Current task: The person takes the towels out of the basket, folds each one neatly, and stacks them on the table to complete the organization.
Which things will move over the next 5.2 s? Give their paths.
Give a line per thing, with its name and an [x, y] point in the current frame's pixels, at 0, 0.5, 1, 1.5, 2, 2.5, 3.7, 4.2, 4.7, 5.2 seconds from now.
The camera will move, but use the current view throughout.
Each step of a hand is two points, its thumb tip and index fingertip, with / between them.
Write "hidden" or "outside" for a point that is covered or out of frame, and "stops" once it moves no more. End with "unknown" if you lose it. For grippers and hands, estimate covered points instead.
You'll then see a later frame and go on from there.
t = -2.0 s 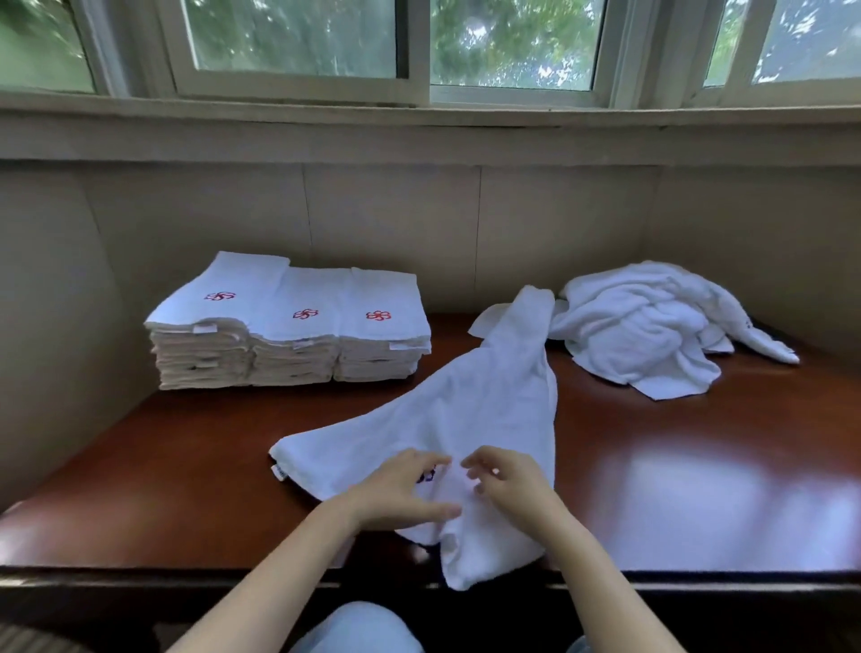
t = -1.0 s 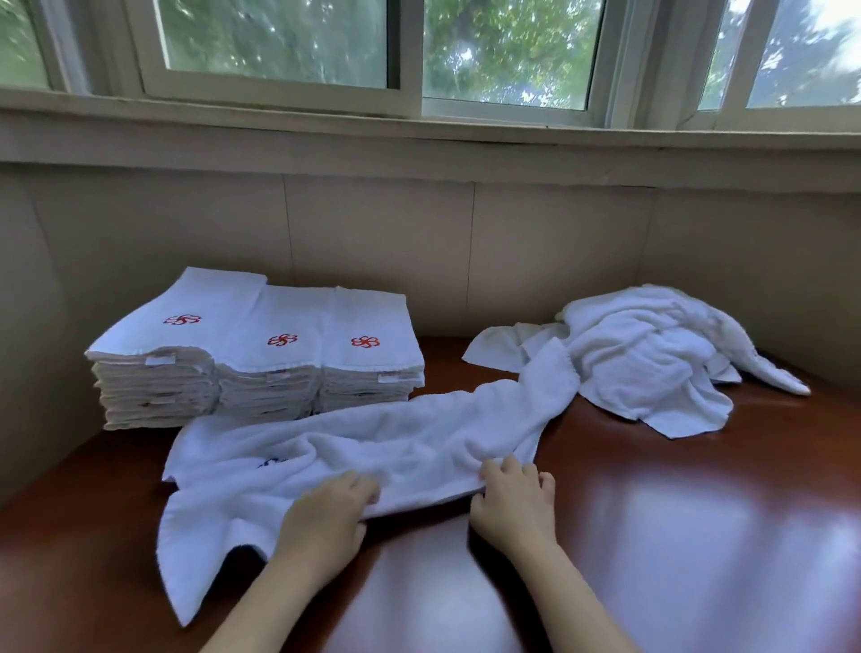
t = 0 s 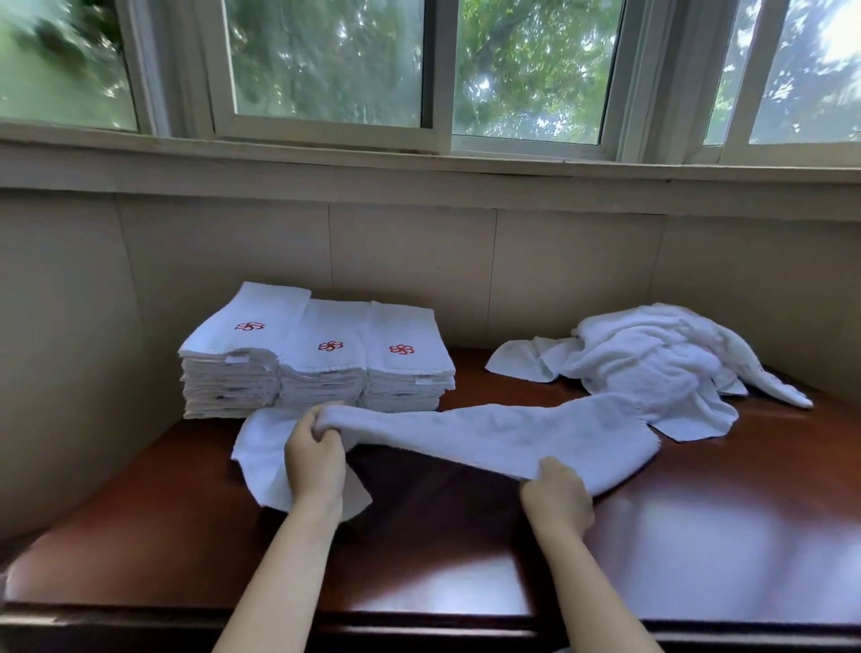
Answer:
white towel with blue flower emblem: [451, 434] [444, 357] [442, 494] [412, 517] [417, 542] [460, 541] [438, 505] [434, 482] [454, 507] [457, 510]
left hand: [323, 436]/[338, 399] [252, 239]/[214, 216] [367, 446]/[346, 417] [303, 454]/[295, 434] [211, 481]/[217, 450] [465, 477]/[457, 455] [258, 423]/[263, 394] [256, 393]/[261, 388] [210, 469]/[228, 455] [292, 458]/[274, 448]
right hand: [540, 483]/[538, 476] [659, 305]/[665, 272] [512, 407]/[522, 408] [486, 448]/[494, 431] [508, 452]/[504, 458] [697, 524]/[720, 523] [550, 419]/[545, 420] [554, 373]/[554, 369] [569, 479]/[561, 458] [576, 490]/[561, 453]

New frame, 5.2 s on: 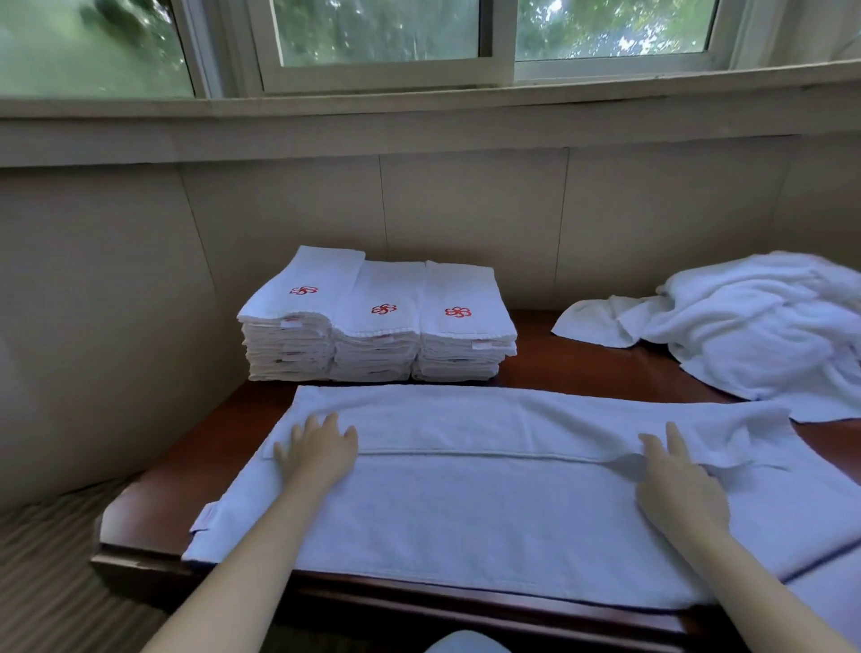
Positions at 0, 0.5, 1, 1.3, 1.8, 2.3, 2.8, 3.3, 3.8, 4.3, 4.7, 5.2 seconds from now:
white towel with blue flower emblem: [518, 487] [518, 512] [469, 505] [487, 501] [454, 473] [536, 490] [532, 488] [541, 480] [529, 486] [516, 493] stops
left hand: [347, 424]/[331, 413] [306, 393]/[296, 399] [299, 388]/[270, 377] [282, 406]/[277, 390] [546, 421]/[533, 402] [553, 425]/[539, 401] [554, 424]/[539, 402] [556, 426]/[540, 401] [555, 424]/[539, 401] [545, 434]/[534, 413] [503, 498]/[511, 459] [450, 577]/[458, 496]
right hand: [662, 477]/[644, 432] [467, 443]/[462, 438] [451, 445]/[453, 421] [476, 431]/[485, 412] [687, 439]/[720, 418] [760, 459]/[767, 476] [823, 464]/[829, 453] [771, 467]/[814, 474] [828, 521]/[838, 533] outside [669, 465]/[677, 453] [734, 507]/[744, 495]

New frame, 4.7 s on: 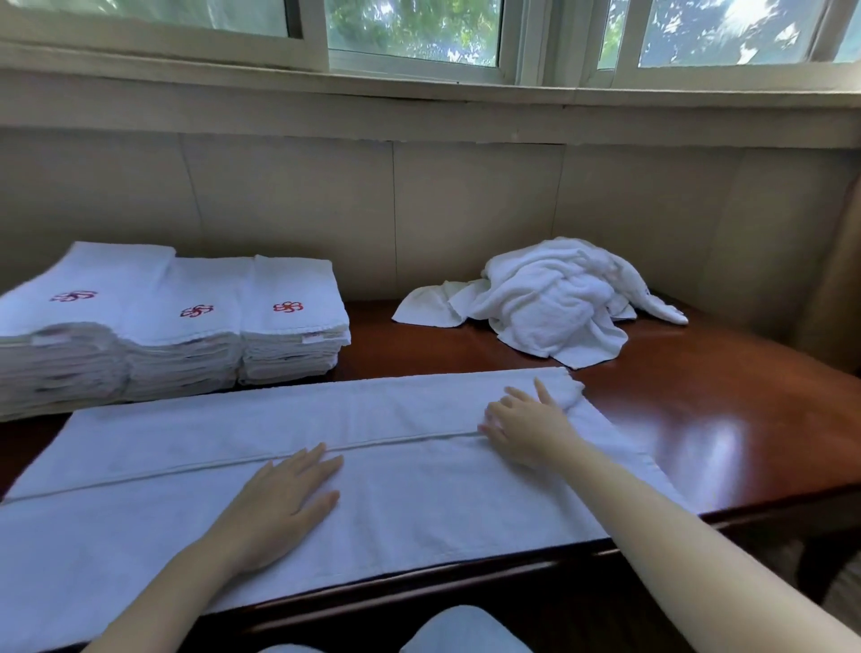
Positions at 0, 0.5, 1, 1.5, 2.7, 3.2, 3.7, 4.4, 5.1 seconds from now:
white towel with blue flower emblem: [350, 478] [342, 480] [344, 487] [336, 453] [327, 435] [352, 446] [367, 449] [386, 444] [380, 440]
left hand: [335, 487]/[343, 446] [266, 584]/[281, 497] [160, 541]/[141, 567] outside [39, 435]/[24, 433] [347, 402]/[347, 394] [353, 404]/[357, 402] [202, 425]/[194, 409] [133, 434]/[119, 432]
right hand: [482, 421]/[491, 409] [526, 444]/[535, 433] [362, 539]/[363, 533] [442, 387]/[434, 392] [374, 382]/[384, 383] [565, 404]/[557, 410] [604, 411]/[602, 401] [357, 418]/[363, 397] [309, 407]/[309, 399]

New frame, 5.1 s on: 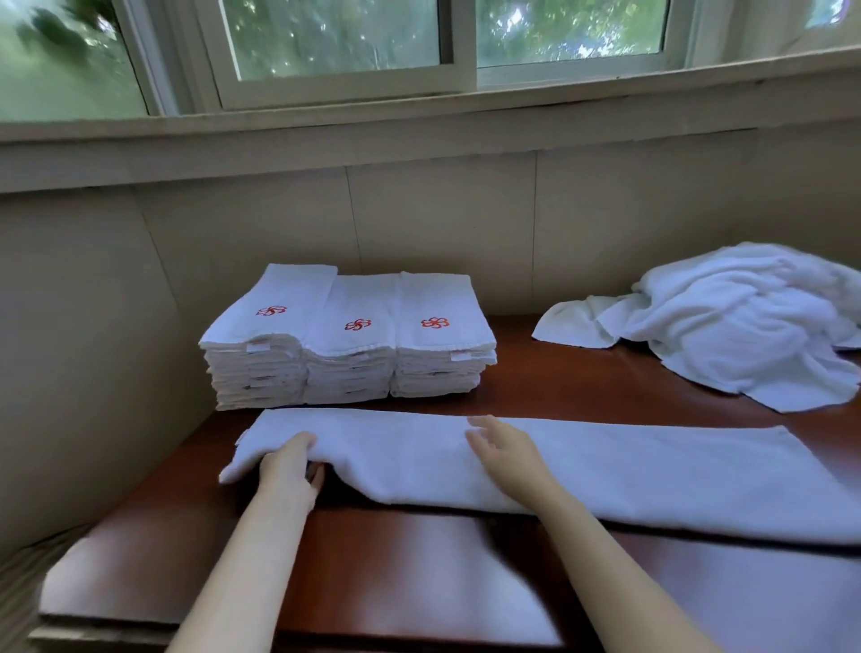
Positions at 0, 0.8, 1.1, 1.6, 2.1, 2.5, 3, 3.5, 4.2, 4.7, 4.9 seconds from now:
white towel with blue flower emblem: [538, 471] [614, 468] [613, 468] [618, 468] [607, 471] [614, 448] [586, 491] [597, 507] [384, 315] [378, 321] [375, 322]
left hand: [317, 435]/[306, 430] [563, 445]/[537, 398] [547, 444]/[493, 423] [561, 438]/[550, 384] [533, 431]/[505, 414] [494, 409]/[433, 395] [549, 447]/[526, 406] [565, 454]/[560, 401] [341, 318]/[334, 316] [316, 328]/[331, 306] [311, 333]/[323, 319]
right hand: [466, 427]/[463, 417] [816, 430]/[841, 441] [840, 460]/[841, 467] [767, 423]/[774, 361] [748, 450]/[759, 432] [672, 440]/[684, 423] [626, 439]/[660, 409] [612, 451]/[617, 396] [391, 314]/[406, 311] [376, 316]/[396, 309] [366, 317]/[385, 316]

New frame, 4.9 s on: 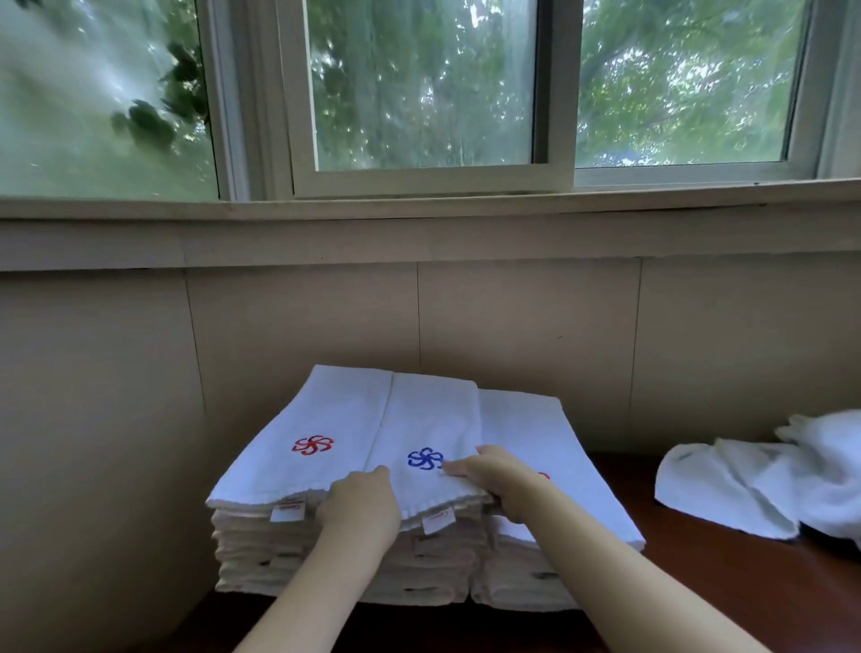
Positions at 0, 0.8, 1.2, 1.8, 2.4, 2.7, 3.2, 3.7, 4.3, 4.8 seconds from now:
left hand: [366, 496]/[380, 468] [664, 588]/[655, 571] outside outside outside outside outside outside outside outside
right hand: [439, 468]/[460, 462] outside outside outside outside outside outside outside outside outside

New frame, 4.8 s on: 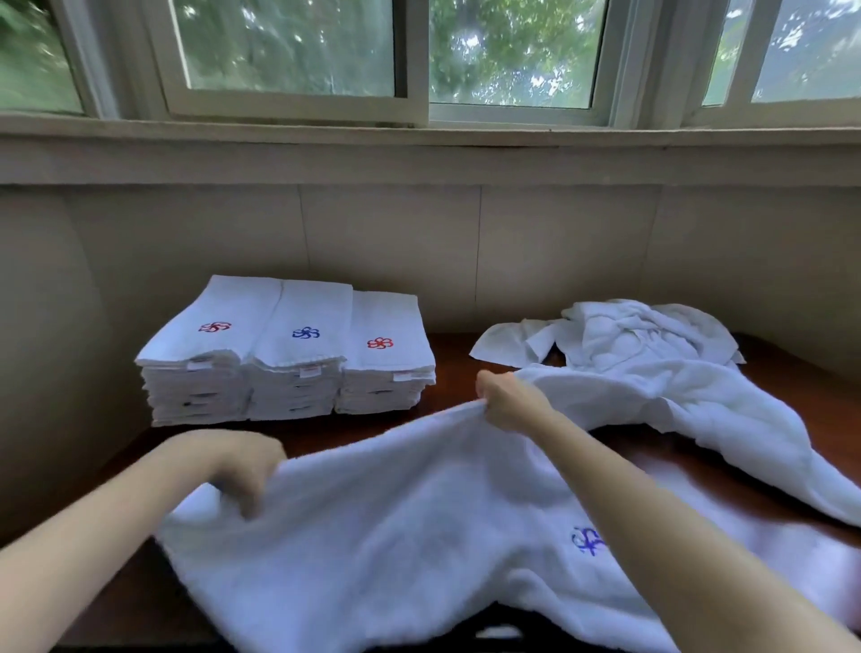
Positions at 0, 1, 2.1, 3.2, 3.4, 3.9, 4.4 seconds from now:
white towel with blue flower emblem: [430, 525] [364, 576] [382, 505] [389, 527] [378, 500] [384, 559] [382, 556]
left hand: [255, 506]/[269, 502] [358, 554]/[362, 516] [269, 441]/[237, 419] [227, 441]/[244, 412] [228, 412]/[231, 413] [211, 546]/[201, 514] [236, 493]/[213, 472]
right hand: [494, 401]/[482, 398] [652, 568]/[614, 578] [503, 431]/[515, 398] [501, 446]/[484, 439] [518, 445]/[506, 437] [554, 515]/[543, 494] [527, 509]/[519, 495]

